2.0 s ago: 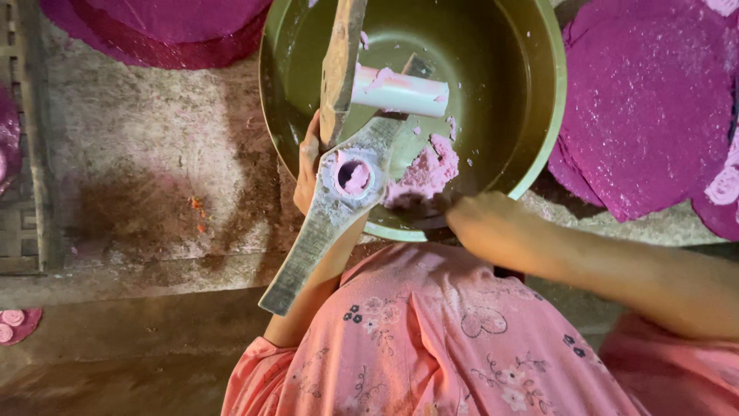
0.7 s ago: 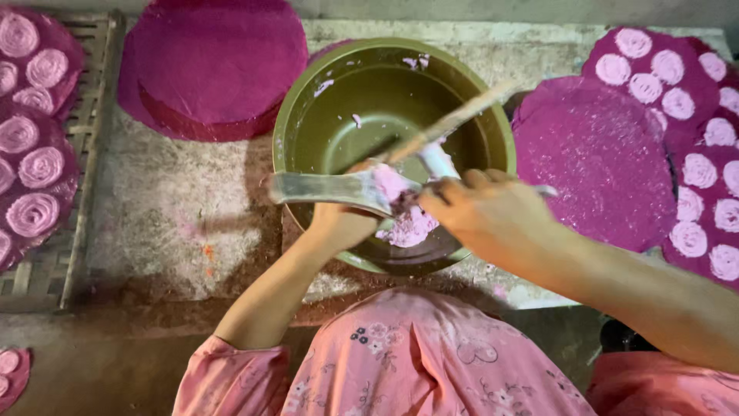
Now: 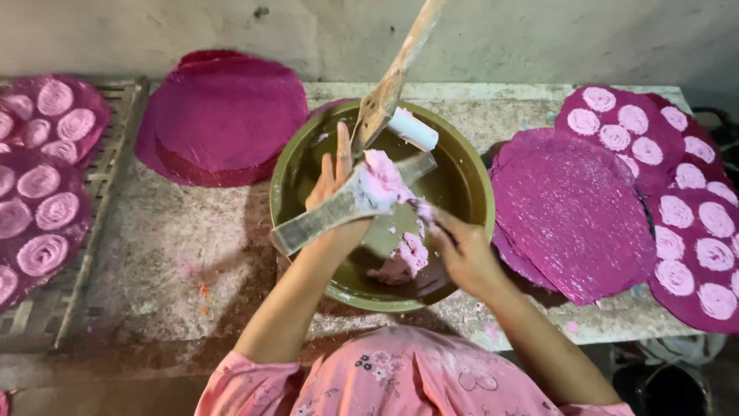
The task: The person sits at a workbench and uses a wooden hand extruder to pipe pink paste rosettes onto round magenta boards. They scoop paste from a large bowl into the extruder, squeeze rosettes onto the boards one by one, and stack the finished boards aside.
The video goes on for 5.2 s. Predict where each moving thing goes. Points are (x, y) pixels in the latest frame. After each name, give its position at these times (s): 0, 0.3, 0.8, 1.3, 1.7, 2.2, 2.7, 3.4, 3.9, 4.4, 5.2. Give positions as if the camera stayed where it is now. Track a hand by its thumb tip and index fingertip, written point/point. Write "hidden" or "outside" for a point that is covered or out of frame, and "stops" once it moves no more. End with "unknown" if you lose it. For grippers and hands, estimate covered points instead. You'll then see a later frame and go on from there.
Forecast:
wooden extruder half with orange barrel: (364, 194) (354, 219) (344, 219) (294, 179) (415, 250) (408, 267) (452, 283) (625, 268) (570, 253) (573, 243) (593, 231)
wooden extruder plunger with white piston: (383, 104) (401, 144) (396, 167) (319, 112) (514, 209) (497, 282) (516, 279) (667, 243) (606, 236) (614, 229) (634, 217)
thin metal spatula: (425, 213) (438, 229) (443, 219) (426, 243) (384, 209) stops
left hand: (382, 190)/(338, 128) (371, 203)/(344, 140) (371, 229)/(365, 186) (323, 192)/(322, 180) (431, 287)/(445, 262) (430, 257)/(441, 236) (470, 314)/(485, 261) (554, 194)/(582, 182) (512, 181)/(525, 179) (510, 166)/(527, 171) (524, 159)/(547, 157)
right hand: (434, 231)/(431, 210) (457, 231)/(446, 227) (477, 242)/(465, 222) (447, 256)/(437, 241) (554, 219)/(481, 173) (499, 287)/(539, 271) (543, 317)/(553, 248) (708, 269)/(637, 282) (643, 261)/(616, 294) (654, 259)/(638, 294) (669, 241)/(663, 276)

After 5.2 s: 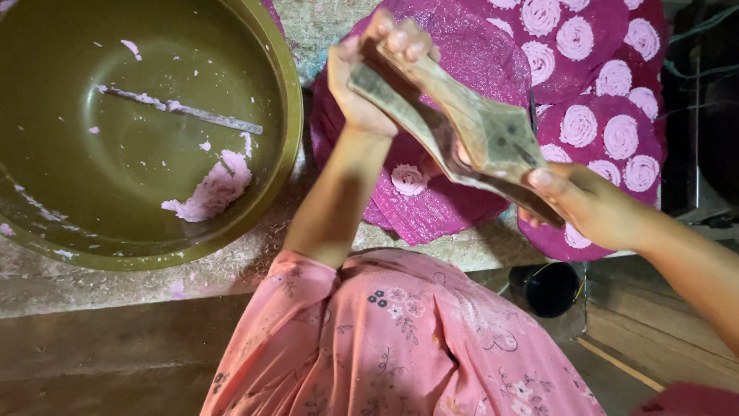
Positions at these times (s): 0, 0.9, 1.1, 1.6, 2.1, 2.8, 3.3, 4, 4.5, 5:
wooden extruder half with orange barrel: (442, 156) (400, 147) (413, 165) (390, 182) (455, 217) (283, 191) (319, 180) (330, 181) (455, 173) (574, 163)
wooden extruder plunger with white piston: (494, 139) (447, 133) (461, 140) (439, 164) (502, 199) (305, 132) (343, 127) (356, 130) (512, 156) (627, 185)
round magenta board: (430, 113) (430, 113) (430, 113) (430, 113) (430, 113) (430, 113) (430, 113) (430, 113) (430, 113) (425, 129)
left hand: (352, 38)/(381, 35) (305, 13)/(331, 15) (287, 28)/(334, 16) (252, 42)/(327, 58) (388, 74)/(439, 80) outside/(13, 109) (58, 102)/(108, 84) (92, 85)/(145, 76) outside/(430, 20) (338, 123)/(317, 89)
right hand: (534, 173)/(524, 211) (491, 169)/(481, 202) (502, 175)/(487, 218) (486, 202)/(465, 236) (546, 238)/(494, 255) (371, 209)/(364, 199) (405, 212)/(407, 203) (409, 201)/(425, 173) (540, 261)/(492, 188) (551, 265)/(537, 240)

